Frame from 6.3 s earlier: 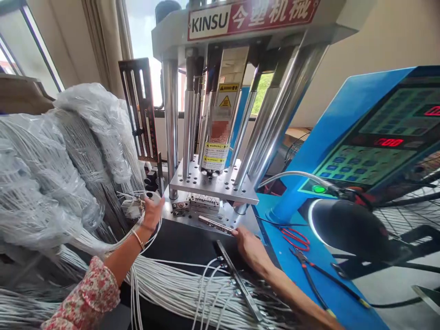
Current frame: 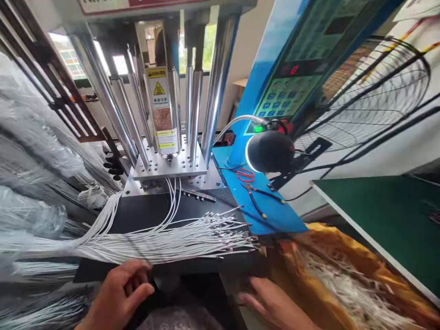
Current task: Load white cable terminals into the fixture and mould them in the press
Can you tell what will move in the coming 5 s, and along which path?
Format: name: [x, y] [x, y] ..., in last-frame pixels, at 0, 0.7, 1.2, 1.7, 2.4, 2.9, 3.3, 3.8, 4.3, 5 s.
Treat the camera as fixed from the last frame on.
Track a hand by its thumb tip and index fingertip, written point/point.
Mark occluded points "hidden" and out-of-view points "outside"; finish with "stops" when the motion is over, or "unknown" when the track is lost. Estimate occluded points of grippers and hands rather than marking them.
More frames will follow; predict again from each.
metal fixture bar: [199, 194] [199, 194] [199, 194] [199, 194] [199, 194] [199, 194] [199, 194] [195, 195] [184, 209] [178, 210]
small bunch of white cables: hidden hidden [183, 209] [183, 214] [183, 245] [163, 280] [167, 276] [162, 271] [170, 265] [174, 264]
left hand: [149, 282]/[150, 272] [180, 230]/[176, 231] [177, 212]/[172, 219] [179, 215]/[174, 220] [181, 238]/[185, 252] [184, 239]/[185, 254] [182, 233]/[185, 253] [175, 226]/[180, 235] [184, 223]/[184, 233] [187, 222]/[186, 231]

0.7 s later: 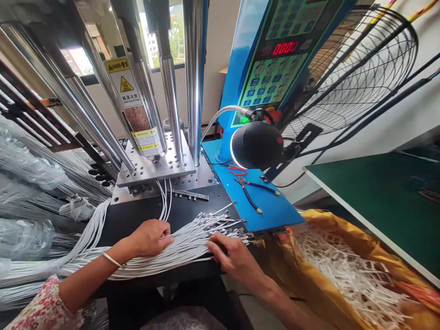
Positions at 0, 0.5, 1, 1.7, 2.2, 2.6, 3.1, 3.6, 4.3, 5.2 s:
metal fixture bar: [190, 195] [190, 195] [190, 195] [190, 195] [190, 195] [190, 195] [186, 196] [173, 215] [168, 215] [171, 214]
small bunch of white cables: hidden [172, 216] [173, 220] [172, 256] [154, 297] [160, 291] [154, 287] [162, 280] [165, 280] [167, 275]
left hand: [171, 238]/[166, 239] [164, 220]/[160, 228] [167, 223]/[163, 228] [169, 249]/[177, 262] [171, 252]/[175, 266] [169, 246]/[174, 265] [162, 237]/[169, 244] [173, 231]/[175, 241] [176, 230]/[177, 239] [178, 230]/[175, 243]
right hand: [210, 243]/[213, 253] [209, 245]/[212, 256] [193, 252]/[192, 259] [182, 219]/[168, 221] [169, 232]/[162, 230] [161, 245]/[157, 242] [198, 201]/[192, 200] [178, 220]/[184, 227] [178, 222]/[184, 232] [182, 226]/[188, 235]

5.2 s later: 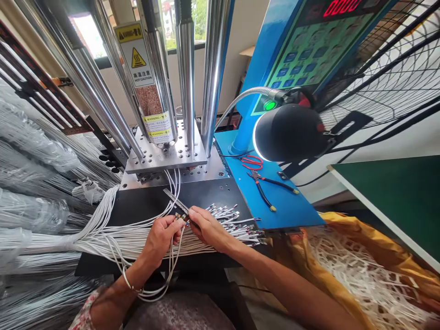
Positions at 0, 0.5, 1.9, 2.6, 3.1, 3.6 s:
metal fixture bar: [179, 204] [193, 205] [192, 207] [199, 210] [184, 209] [184, 209]
metal fixture bar: hidden hidden [169, 156] [169, 156] [163, 167] [157, 177]
small bunch of white cables: [174, 186] [174, 186] [174, 186] [174, 186] [170, 192] [156, 206]
small bunch of white cables: [172, 261] [177, 257] [181, 255] [189, 246] [178, 224] hidden
left hand: [184, 219]/[181, 232] [184, 214]/[187, 222] [184, 209]/[189, 222] [160, 175]/[162, 180] [171, 176]/[177, 182] [160, 213]/[162, 224]
right hand: [189, 216]/[195, 225] [201, 219]/[206, 228] [202, 216]/[209, 230] [211, 220]/[218, 233] unknown

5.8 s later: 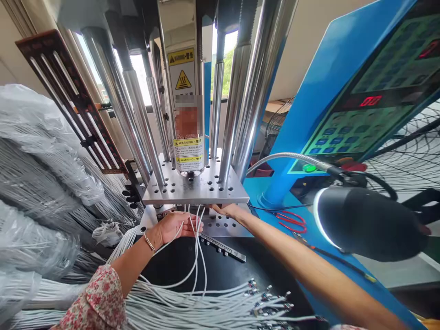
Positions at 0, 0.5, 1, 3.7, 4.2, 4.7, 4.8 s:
small bunch of white cables: [197, 243] [198, 238] [198, 242] [200, 253] stops
left hand: [192, 214]/[198, 220] [191, 209]/[196, 218] [189, 210]/[187, 206] unknown

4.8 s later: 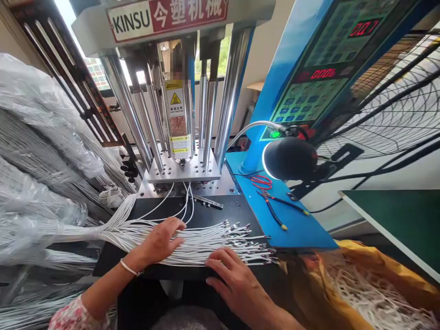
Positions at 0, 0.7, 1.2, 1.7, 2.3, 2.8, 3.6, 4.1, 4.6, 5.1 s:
metal fixture bar: [207, 202] [207, 202] [207, 202] [207, 202] [207, 202] [207, 202] [207, 208] [199, 209] [199, 208] [193, 212]
small bunch of white cables: hidden [192, 221] [192, 216] [203, 217] [205, 236] [187, 272] [179, 270] [184, 268] [187, 260] [191, 259]
left hand: [178, 240]/[181, 236] [187, 222]/[182, 229] [186, 212]/[182, 221] [206, 214]/[197, 222] [207, 235]/[208, 249] [202, 229]/[201, 239] [196, 222]/[199, 232] [204, 224]/[205, 235] [199, 221]/[199, 235] [202, 224]/[200, 238]
right hand: [216, 279]/[210, 273] [195, 247]/[187, 240] [201, 244]/[194, 237] [202, 226]/[192, 220] [218, 206]/[209, 214] [197, 231]/[189, 227] [211, 220]/[214, 221] [207, 214]/[212, 226] [208, 215]/[213, 226] [204, 220]/[209, 231]

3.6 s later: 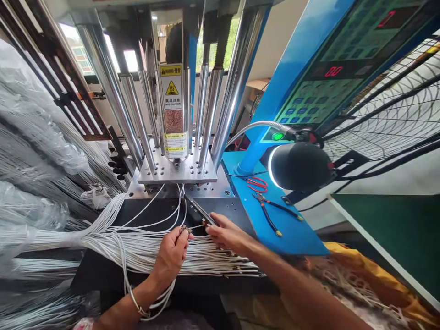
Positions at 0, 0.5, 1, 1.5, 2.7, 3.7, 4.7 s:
metal fixture bar: [201, 212] [193, 213] [193, 212] [188, 216] [196, 221] [196, 222] [194, 217]
small bunch of white cables: [168, 284] [174, 281] [178, 272] [182, 271] [181, 264] [181, 265] [189, 266]
left hand: [189, 229]/[192, 239] [198, 231]/[198, 242] [193, 228]/[192, 242] [195, 231]/[193, 246] [175, 218]/[176, 226] [184, 228]/[180, 224] [205, 243]/[198, 248]
right hand: [205, 226]/[208, 227] [202, 219]/[206, 232] [202, 221]/[207, 233] [198, 226]/[203, 238] [199, 231]/[193, 230] [199, 231]/[191, 225] [201, 227]/[196, 231]

